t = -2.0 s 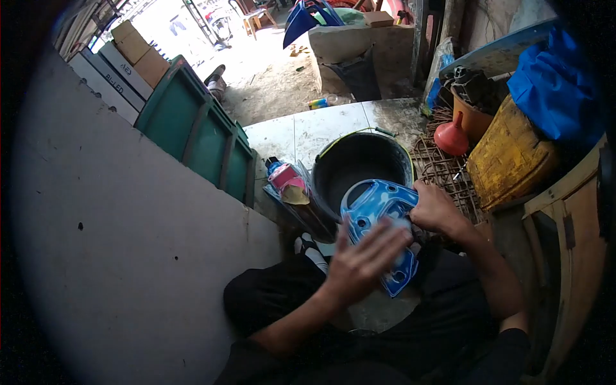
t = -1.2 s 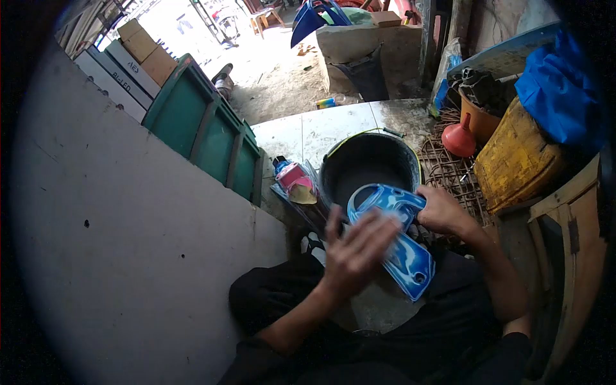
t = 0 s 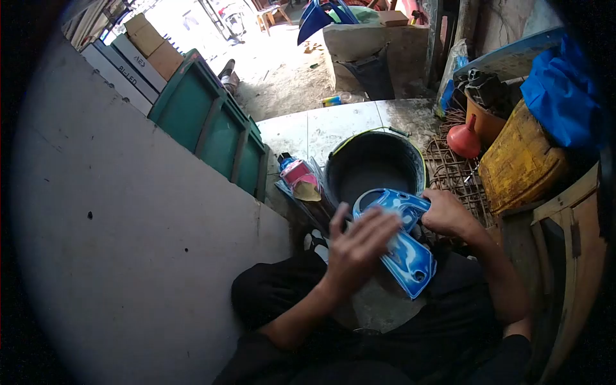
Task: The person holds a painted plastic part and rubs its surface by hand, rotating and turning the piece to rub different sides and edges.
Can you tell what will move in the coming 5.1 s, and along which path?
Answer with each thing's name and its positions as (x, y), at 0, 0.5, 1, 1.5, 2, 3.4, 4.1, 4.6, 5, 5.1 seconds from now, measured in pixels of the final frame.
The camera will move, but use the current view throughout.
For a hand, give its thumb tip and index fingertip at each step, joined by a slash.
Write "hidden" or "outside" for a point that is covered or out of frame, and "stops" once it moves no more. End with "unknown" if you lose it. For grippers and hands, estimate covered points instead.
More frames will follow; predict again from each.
blue painted plastic part: (398, 226) (399, 233) (390, 226) (396, 223) (394, 239) (400, 226) (395, 223) (393, 218) (396, 210) (394, 211)
small gray piece of sandpaper: (391, 221) (386, 222) (427, 259) (401, 230) (376, 217) (392, 218) (420, 240) (423, 242) (405, 222) (434, 252)
left hand: (393, 244)/(400, 223) (392, 245)/(396, 223) (414, 283)/(430, 269) (395, 250)/(406, 234) (378, 244)/(386, 214) (391, 248)/(401, 221) (404, 271)/(425, 242) (406, 292)/(429, 249) (404, 283)/(415, 232) (418, 309)/(441, 265)
right hand: (428, 214)/(424, 205) (426, 221)/(421, 210) (424, 221)/(419, 211) (422, 223)/(421, 211) (422, 226)/(424, 211) (427, 214)/(426, 202) (420, 215)/(423, 195) (423, 206)/(428, 189) (430, 199)/(434, 187) (431, 199)/(435, 188)

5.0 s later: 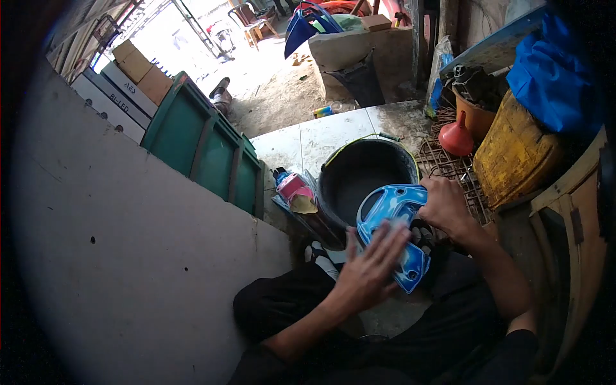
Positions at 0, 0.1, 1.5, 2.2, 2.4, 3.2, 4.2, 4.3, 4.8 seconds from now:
blue painted plastic part: (390, 217) (388, 218) (390, 231) (398, 234) (405, 236) (391, 238) (393, 235) (388, 223) (390, 220)
small gray piece of sandpaper: (398, 228) (430, 255) (353, 209) (355, 216) (358, 217) (370, 220) (393, 230) (396, 231) (379, 222)
left hand: (402, 288)/(408, 237) (418, 313)/(437, 268) (370, 233)/(360, 208) (374, 238)/(367, 213) unknown
right hand: (424, 202)/(427, 190) (424, 202)/(428, 190) (417, 217)/(415, 204) (415, 220)/(412, 204) (419, 217)/(412, 201) (411, 224)/(412, 207) (411, 222)/(411, 204) (415, 218)/(416, 203) (412, 216)/(411, 193)

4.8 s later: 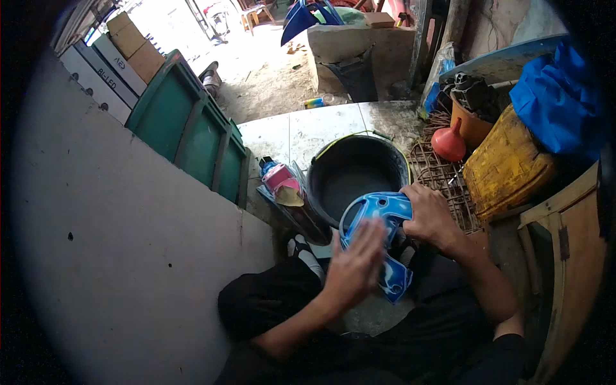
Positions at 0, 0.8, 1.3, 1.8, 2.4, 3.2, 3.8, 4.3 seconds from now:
blue painted plastic part: (383, 221) (382, 211) (377, 208) (381, 203) (383, 187) (380, 182) (374, 180) (395, 171)
small gray piece of sandpaper: (373, 223) (354, 204) (386, 226) (350, 198) (389, 223) (340, 200) (320, 193) (345, 130)
left hand: (379, 253)/(382, 223) (374, 240)/(373, 208) (387, 261)/(393, 230) (367, 233)/(359, 199) (382, 260)/(395, 228) (372, 236)/(355, 201) (351, 228)/(333, 194) (356, 146)/(343, 123)
right hand: (405, 219)/(406, 196) (412, 213)/(413, 186) (409, 213)/(412, 185) (409, 211)/(413, 182) (412, 202)/(418, 178) (397, 202)/(418, 182) (412, 176)/(398, 179) (407, 190)/(396, 185)

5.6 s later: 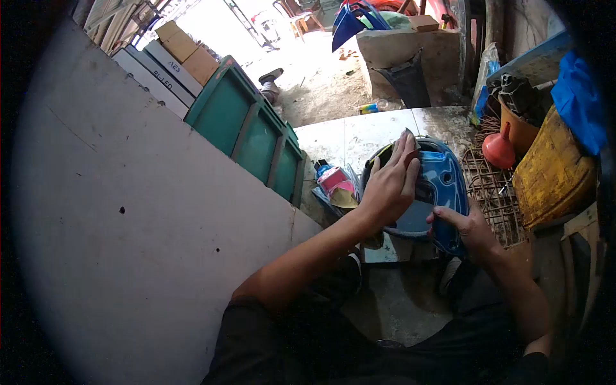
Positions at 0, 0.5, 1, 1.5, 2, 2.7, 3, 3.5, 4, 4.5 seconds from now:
blue painted plastic part: (435, 183) (443, 194) (447, 193) (444, 195) (445, 197) (447, 197) (440, 199) (438, 199) stops
small gray piece of sandpaper: (408, 137) (426, 164) (428, 161) (424, 163) (428, 165) (432, 166) (420, 168) stops
left hand: (416, 162)/(408, 136) (438, 187)/(426, 160) (438, 184)/(436, 157) (430, 184)/(428, 156) (430, 185)/(426, 161) (433, 184)/(434, 160) (426, 181)/(423, 164) (416, 178)/(418, 165) stops
right hand: (437, 208)/(434, 206) (434, 216)/(432, 211) (438, 220)/(435, 210) (436, 219)/(432, 217) (436, 217)/(431, 217) (440, 217)/(433, 216) (438, 219)/(433, 219) (436, 217)/(432, 216) (434, 220)/(429, 219) (431, 223)/(427, 221)

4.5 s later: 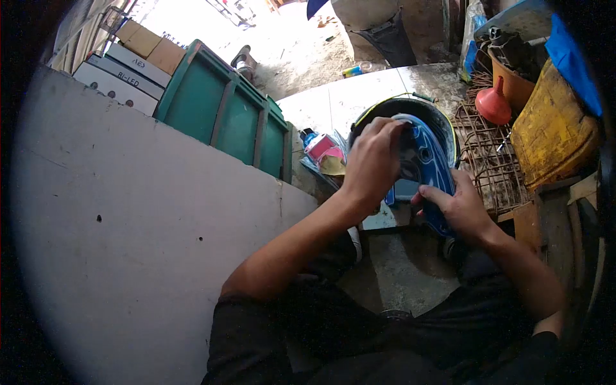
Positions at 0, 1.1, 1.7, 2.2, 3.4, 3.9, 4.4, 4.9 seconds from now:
blue painted plastic part: (426, 164) (434, 163) (434, 160) (433, 162) (436, 163) (433, 167) (432, 166) (441, 158)
small gray piece of sandpaper: (403, 126) (410, 127) (411, 121) (410, 125) (414, 126) (409, 128) (407, 125) (420, 119)
left hand: (397, 134)/(402, 125) (404, 152)/(411, 125) (406, 140)/(417, 114) (405, 152)/(411, 122) (409, 153)/(413, 120) (407, 154)/(405, 125) (410, 139)/(407, 133) (419, 141)/(417, 116)
right hand: (423, 187)/(418, 185) (425, 185)/(421, 183) (428, 182)/(423, 182) (426, 186)/(422, 183) (428, 182)/(424, 180) (424, 189)/(420, 187) (424, 187)/(419, 186) (437, 172)/(431, 169)

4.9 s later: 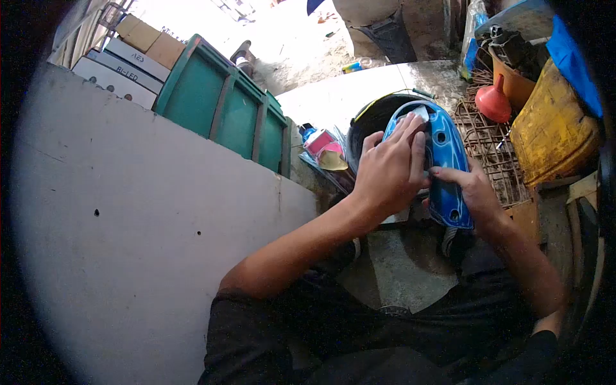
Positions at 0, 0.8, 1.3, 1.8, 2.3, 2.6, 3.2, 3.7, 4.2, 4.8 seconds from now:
blue painted plastic part: (441, 154) (442, 144) (428, 142) (434, 149) (436, 154) (439, 154) (431, 150) (430, 142) (423, 150) (423, 150)
small gray piece of sandpaper: (420, 115) (415, 112) (388, 94) (401, 99) (408, 108) (414, 111) (399, 106) (384, 95) (383, 104) (389, 103)
left hand: (419, 136)/(417, 111) (412, 133)/(415, 118) (383, 106)/(387, 95) (407, 124)/(409, 111) (419, 135)/(418, 116) (420, 136)/(422, 114) (405, 129)/(406, 116) (385, 116)/(385, 106) stops
right hand: (436, 167)/(431, 165) (440, 161)/(433, 160) (440, 159)/(435, 156) (431, 173)/(426, 167) (430, 174)/(424, 168) (428, 178)/(422, 171) (432, 172)/(425, 168) (436, 169)/(430, 167) (430, 176)/(424, 173) (428, 178)/(424, 175)

